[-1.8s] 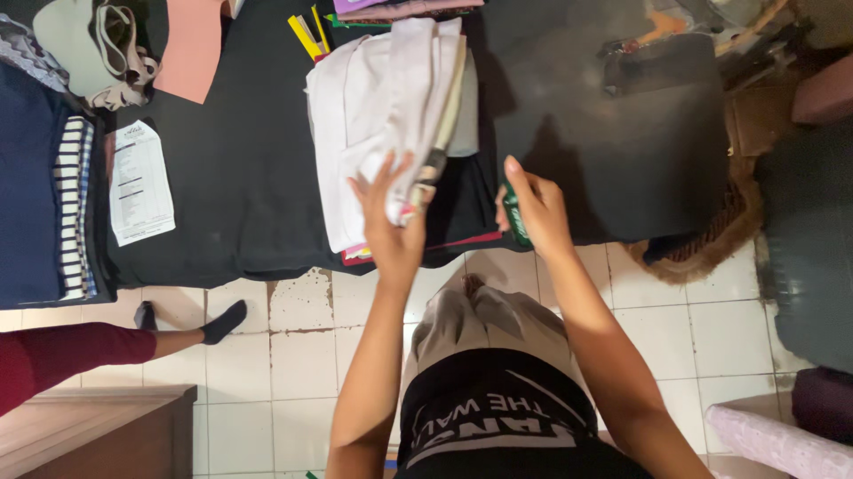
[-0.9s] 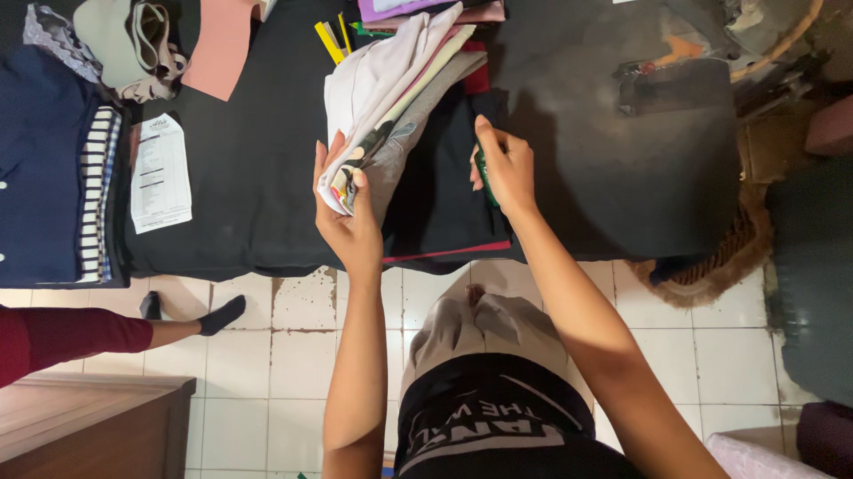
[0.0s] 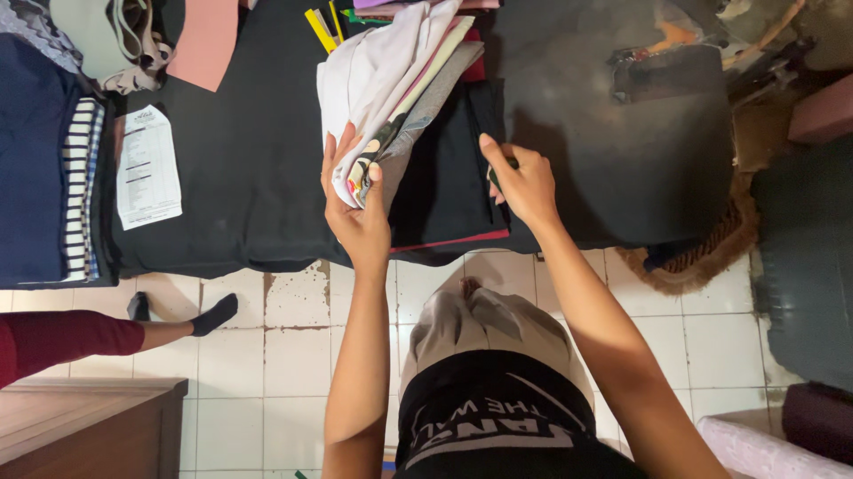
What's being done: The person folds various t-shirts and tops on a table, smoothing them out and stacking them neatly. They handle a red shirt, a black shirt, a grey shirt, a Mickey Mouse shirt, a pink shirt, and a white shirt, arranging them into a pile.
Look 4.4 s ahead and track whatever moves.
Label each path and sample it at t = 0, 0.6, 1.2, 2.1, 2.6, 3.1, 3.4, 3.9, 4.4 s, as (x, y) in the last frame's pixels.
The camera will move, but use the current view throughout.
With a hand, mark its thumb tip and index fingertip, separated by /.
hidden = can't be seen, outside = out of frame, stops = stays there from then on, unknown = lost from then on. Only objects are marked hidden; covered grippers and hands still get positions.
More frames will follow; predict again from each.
green spray bottle: (498, 173) (553, 231) (562, 243) (478, 182) (490, 174) (504, 191) (517, 206) (564, 238) (554, 231)
stack of folded clothes with white top shirt: (404, 125) (428, 137) (430, 148) (407, 134) (404, 140) (403, 139) (406, 137) (425, 140) (422, 138)
left hand: (378, 165)/(356, 138) (480, 234)/(502, 183) (472, 218)/(501, 182) (382, 176)/(352, 147) (393, 179)/(363, 150) (408, 179)/(378, 147) (425, 183)/(397, 150) (503, 242)/(500, 185) (470, 219)/(488, 175)
right hand: (483, 139)/(486, 174) (553, 179)/(541, 217) (567, 191)/(550, 228) (469, 134)/(468, 178) (474, 140)/(477, 179) (473, 177)/(493, 206) (494, 188)/(507, 221) (560, 183)/(550, 220) (552, 179)/(540, 219)

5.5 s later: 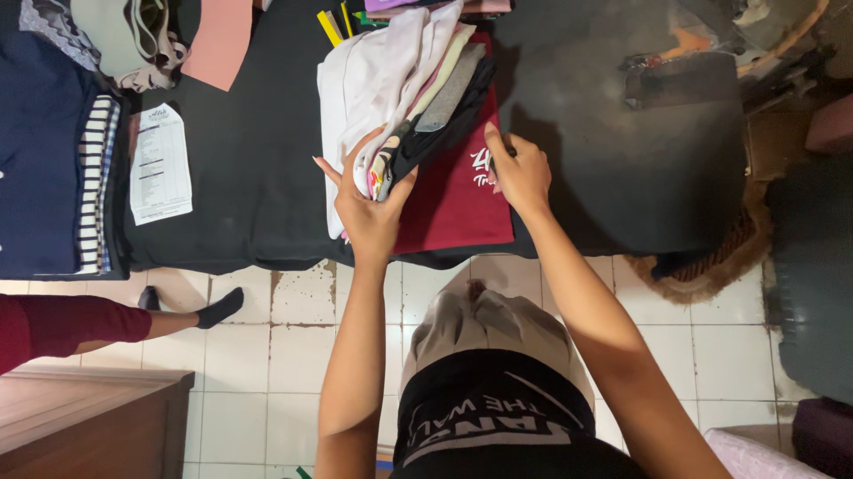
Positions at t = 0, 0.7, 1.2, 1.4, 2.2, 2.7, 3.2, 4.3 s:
green spray bottle: (498, 162) (517, 199) (520, 156) (514, 153) (561, 215) (556, 209) (537, 185) (127, 91)
stack of folded clothes with white top shirt: (407, 130) (406, 134) (409, 134) (411, 135) (418, 145) stops
left hand: (417, 171)/(384, 132) (422, 177)/(387, 138) (419, 177)/(379, 137) (415, 179)/(380, 142) (471, 221)/(496, 184) (528, 256)/(505, 184) (495, 199)/(460, 146) (302, 140)/(291, 105)
right hand: (486, 126)/(487, 162) (492, 188)/(499, 201) (514, 95)/(508, 138) (513, 87)/(502, 127) (573, 157)/(550, 198) (573, 154)/(548, 192) (557, 133)/(530, 156) (222, 56)/(232, 23)

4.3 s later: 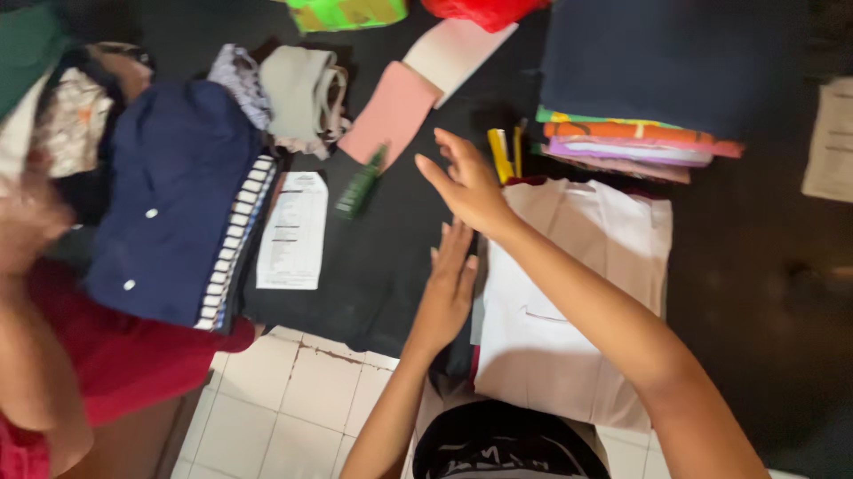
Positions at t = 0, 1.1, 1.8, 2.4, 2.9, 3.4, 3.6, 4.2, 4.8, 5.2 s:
stack of folded clothes with white top shirt: (573, 299) (573, 299) (573, 299) (543, 295) (545, 332) (738, 325) (800, 259) (777, 178) (774, 169) (774, 169)
left hand: (474, 261)/(470, 222) (604, 312)/(597, 263) (454, 293)/(459, 295) (473, 289)/(461, 299) (483, 324)/(477, 306) (674, 312)/(663, 304) (739, 264)/(725, 252) (712, 192)/(666, 187) (841, 203)/(832, 161) (813, 214)/(796, 171)
right hand: (420, 162)/(435, 131) (605, 307)/(613, 269) (659, 312)/(646, 298) (605, 305)/(627, 303) (610, 349)/(618, 324) (834, 361)/(837, 336) outside outside outside (837, 220)/outside

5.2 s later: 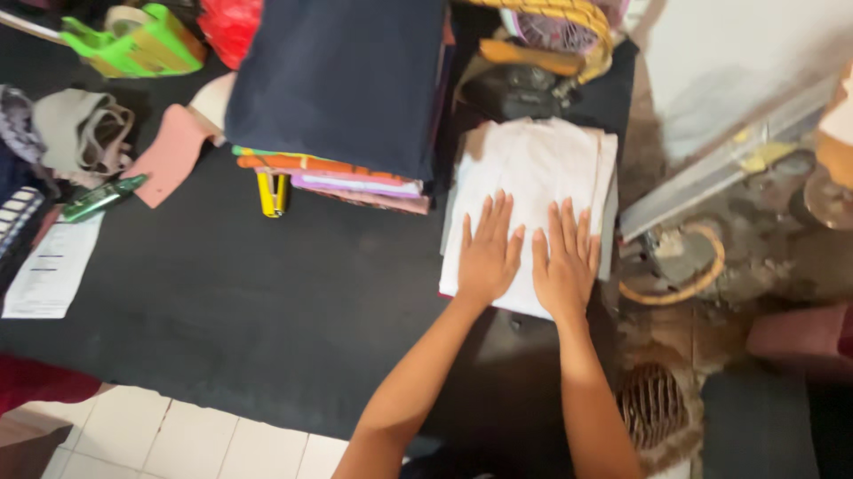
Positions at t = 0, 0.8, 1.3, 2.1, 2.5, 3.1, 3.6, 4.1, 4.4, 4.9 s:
folded plain navy garment: (340, 77) (340, 77) (340, 77) outside outside (308, 239) (328, 293) (331, 291) (309, 305) (309, 305)
left hand: (520, 232)/(506, 197) (261, 191)/(282, 171) (212, 144)/(244, 132) (189, 118)/(242, 120) (165, 118)/(234, 125) (225, 271)/(251, 248) (264, 311)/(247, 297) (268, 308)/(250, 289) (241, 285)/(206, 248) (314, 290)/(303, 254)
right hand: (537, 237)/(552, 207) (334, 166)/(343, 118) (279, 129)/(274, 78) (270, 50)/(257, 10) outside (288, 350)/(259, 315) (381, 346)/(412, 326) (379, 335)/(409, 325) (336, 321)/(370, 290) (331, 300)/(351, 269)

